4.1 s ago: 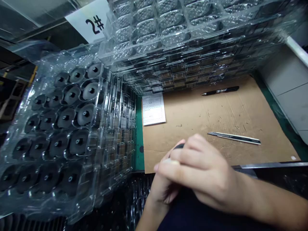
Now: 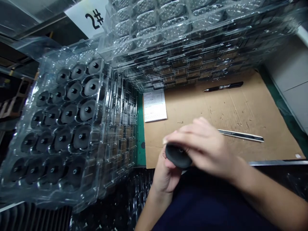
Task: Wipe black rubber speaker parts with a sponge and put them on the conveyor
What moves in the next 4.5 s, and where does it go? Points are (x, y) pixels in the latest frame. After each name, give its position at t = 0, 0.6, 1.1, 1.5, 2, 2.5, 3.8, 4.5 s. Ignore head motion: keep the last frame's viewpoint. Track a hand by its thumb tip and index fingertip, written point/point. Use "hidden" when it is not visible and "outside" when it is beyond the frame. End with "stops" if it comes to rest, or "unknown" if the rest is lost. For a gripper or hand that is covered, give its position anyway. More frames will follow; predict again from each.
black rubber speaker part: (178, 155) (173, 148) (169, 150) (165, 151) (165, 153) (171, 151) (183, 203) (177, 213)
white wedge sponge: (166, 141) (181, 144) (181, 146) (167, 165) (195, 139) (164, 158) (237, 177) (221, 152)
left hand: (171, 165)/(176, 138) (173, 160)/(164, 134) (170, 166)/(158, 139) (165, 162)/(156, 139) (160, 170)/(159, 138) (166, 167)/(168, 136) outside/(171, 167) outside/(171, 183)
right hand: (185, 143)/(173, 140) (195, 150)/(184, 142) (184, 155)/(173, 151) (181, 162)/(168, 159) (195, 143)/(189, 137) (183, 172)/(166, 161) (232, 175)/(214, 163) (223, 152)/(217, 145)

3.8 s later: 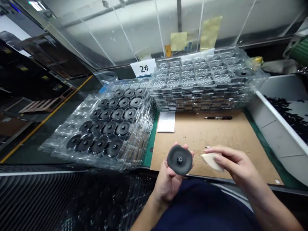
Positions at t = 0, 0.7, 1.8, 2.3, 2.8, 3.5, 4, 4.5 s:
black rubber speaker part: (180, 160) (176, 166) (195, 200) (187, 146) (181, 128) (187, 123) (188, 127) (187, 129)
white wedge sponge: (212, 160) (214, 166) (214, 166) (214, 159) (178, 115) (186, 111) (196, 114) (206, 119)
left hand: (179, 170)/(176, 146) (163, 171)/(175, 153) (188, 220)/(187, 172) (182, 152)/(180, 135) (182, 128)/(177, 121) (185, 123)/(185, 118) (182, 123)/(189, 122) (185, 127)/(190, 124)
right hand: (209, 158)/(201, 153) (215, 164)/(211, 160) (216, 166)/(212, 159) (216, 155)/(211, 154) (185, 123)/(179, 119) (196, 118)/(188, 114) (200, 117)/(194, 116) (207, 125)/(203, 118)

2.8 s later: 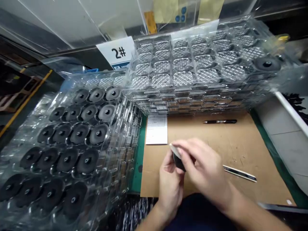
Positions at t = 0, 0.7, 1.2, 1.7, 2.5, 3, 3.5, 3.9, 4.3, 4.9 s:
black rubber speaker part: (180, 160) (189, 154) (191, 159) (191, 168) (184, 174) (183, 168) (178, 161) (182, 162) (174, 161) (180, 155)
white wedge sponge: (175, 151) (188, 141) (201, 137) (220, 152) (208, 163) (187, 157) (187, 178) (203, 167) (207, 154) (210, 145)
left hand: (182, 163)/(173, 145) (187, 157)/(184, 140) (182, 157)/(191, 146) (187, 171)/(193, 153) (181, 175)/(183, 155) (186, 175)/(175, 149) (186, 170)/(171, 147) (190, 171)/(176, 147) (177, 162)/(166, 144) (169, 149)/(177, 139)
right hand: (187, 162)/(177, 155) (204, 151)/(192, 144) (207, 140)/(197, 137) (219, 157)/(213, 145) (212, 161)/(205, 158) (196, 168)/(186, 158) (201, 188)/(187, 182) (206, 175)/(197, 159) (187, 191)/(173, 194) (213, 145)/(209, 141)

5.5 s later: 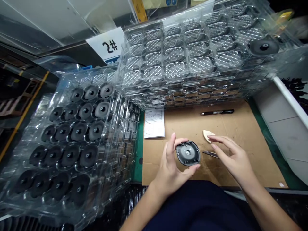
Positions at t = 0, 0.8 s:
black rubber speaker part: (188, 153) (195, 196)
left hand: (197, 167)/(173, 135) outside/(184, 148)
right hand: (213, 146)/(209, 139) (210, 211)/(212, 201)

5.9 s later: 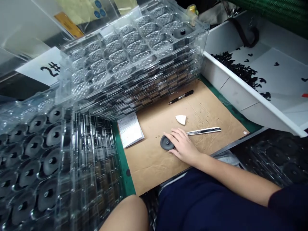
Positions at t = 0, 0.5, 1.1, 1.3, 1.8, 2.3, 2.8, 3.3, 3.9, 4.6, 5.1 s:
black rubber speaker part: (167, 142) (170, 140) (156, 145) (153, 146) (157, 154) (158, 160) (168, 170) (176, 192) (167, 171) (155, 172) (164, 177)
white wedge sponge: (181, 119) (181, 119) (181, 120) (172, 131) (148, 148) (156, 173) (177, 159) (183, 156) (188, 154) (164, 183) (165, 152)
right hand: (170, 150)/(164, 134) (175, 149)/(172, 126) (179, 123)/(179, 116) (175, 131)/(170, 129) (153, 150)/(143, 151) (162, 168)/(148, 167) (187, 165)/(173, 159) (172, 185)/(155, 189) (188, 156)/(181, 152) (173, 186)/(157, 187) (168, 149)/(159, 148)

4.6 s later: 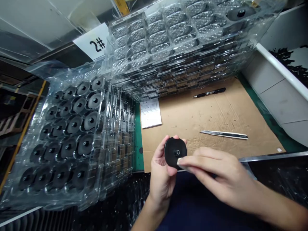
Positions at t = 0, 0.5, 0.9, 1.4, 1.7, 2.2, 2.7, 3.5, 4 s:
black rubber speaker part: (176, 153) (181, 160) (183, 162) (186, 162) (184, 161) (178, 154) (178, 153) (182, 152) hidden
white wedge sponge: (183, 165) (185, 139) (205, 156) (212, 145) (191, 149) (194, 161) (205, 150) (191, 150) hidden
left hand: (178, 172)/(170, 138) (169, 164)/(183, 146) (166, 164)/(184, 146) (177, 168)/(186, 146) (179, 171)/(179, 144) (173, 163)/(174, 138) (173, 157)/(175, 138) (179, 160)/(177, 138) unknown
right hand: (192, 170)/(177, 166) (191, 137)/(181, 134) (203, 154)/(198, 149) (211, 151)/(205, 140) (200, 156)/(185, 150) (198, 157)/(188, 155) (205, 148)/(199, 143) (197, 155)/(185, 149) (185, 151)/(171, 152)

